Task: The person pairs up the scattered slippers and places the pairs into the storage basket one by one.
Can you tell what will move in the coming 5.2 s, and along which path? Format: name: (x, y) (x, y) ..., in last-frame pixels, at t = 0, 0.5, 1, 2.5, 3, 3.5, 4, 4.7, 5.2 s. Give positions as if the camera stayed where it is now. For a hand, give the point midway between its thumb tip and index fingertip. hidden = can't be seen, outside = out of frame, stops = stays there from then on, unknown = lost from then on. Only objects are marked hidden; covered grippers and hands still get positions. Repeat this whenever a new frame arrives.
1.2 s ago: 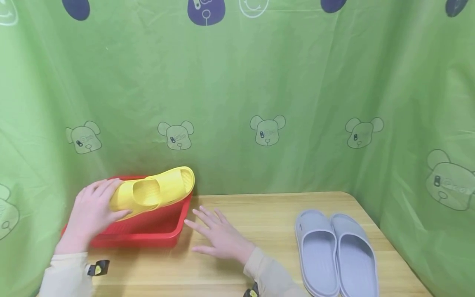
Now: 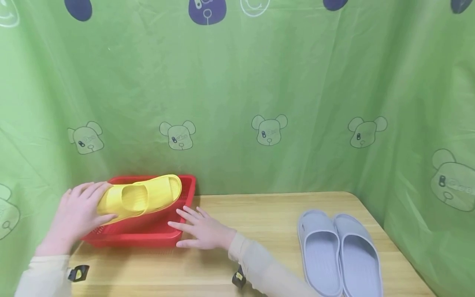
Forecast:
nested pair of yellow slippers: (137, 198) (134, 202) (136, 202) (146, 203) stops
left hand: (128, 200) (124, 200) (134, 198) (150, 196) (149, 194) (156, 187) (155, 181) (149, 172) (147, 168)

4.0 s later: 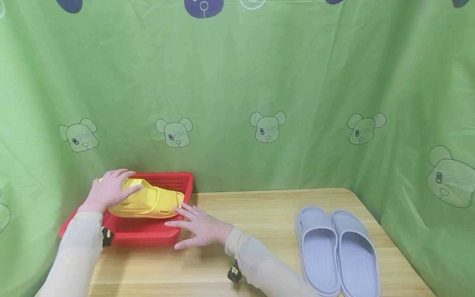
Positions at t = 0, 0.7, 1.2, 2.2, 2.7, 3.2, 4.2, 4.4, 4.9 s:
left hand: (152, 179) (146, 170) (144, 166) (144, 170) (150, 176) (151, 177) (152, 184) stops

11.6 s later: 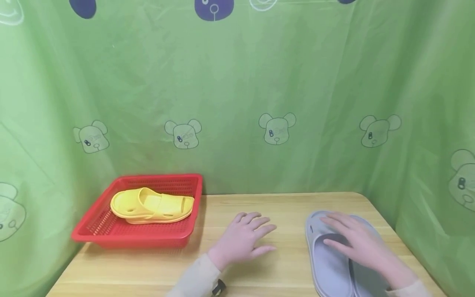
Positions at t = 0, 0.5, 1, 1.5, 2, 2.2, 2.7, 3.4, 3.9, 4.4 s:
left hand: (286, 235) (302, 232) (316, 226) (324, 222) (332, 222) (333, 222) (335, 223) (333, 223) (328, 224) (331, 228)
right hand: (333, 229) (347, 224) (360, 224) (365, 223) (369, 225) (371, 226) (371, 227) (367, 230) (360, 230) (360, 231)

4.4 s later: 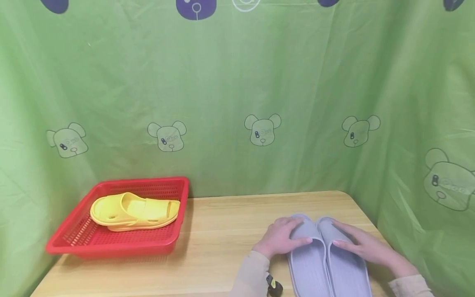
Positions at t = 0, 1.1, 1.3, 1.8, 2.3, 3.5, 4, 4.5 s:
lavender-gray slipper: (308, 257) (295, 251) (290, 247) (284, 241) (280, 237) (269, 221) (261, 213) (254, 206)
lavender-gray slipper: (345, 261) (344, 256) (344, 254) (346, 251) (344, 249) (324, 223) (318, 207) (319, 201)
left hand: (317, 226) (304, 220) (298, 215) (289, 210) (283, 206) (264, 197) (255, 194) (247, 192)
right hand: (344, 229) (347, 225) (349, 223) (353, 221) (351, 217) (333, 196) (333, 188) (340, 183)

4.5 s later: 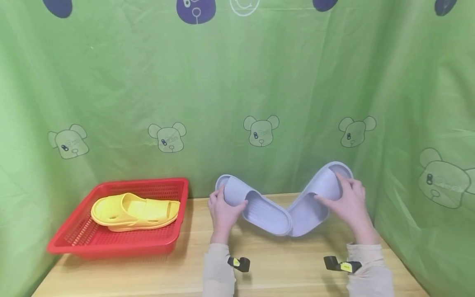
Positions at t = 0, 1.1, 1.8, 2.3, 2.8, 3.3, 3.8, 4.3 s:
lavender-gray slipper: (253, 205) (246, 200) (240, 196) (240, 193) (244, 191) (247, 190) (250, 190) (253, 191)
lavender-gray slipper: (316, 200) (309, 196) (308, 193) (311, 192) (306, 190) (300, 188) (298, 187) (297, 186)
left hand: (246, 192) (239, 191) (236, 189) (235, 187) (238, 186) (241, 186) (244, 187) (246, 187)

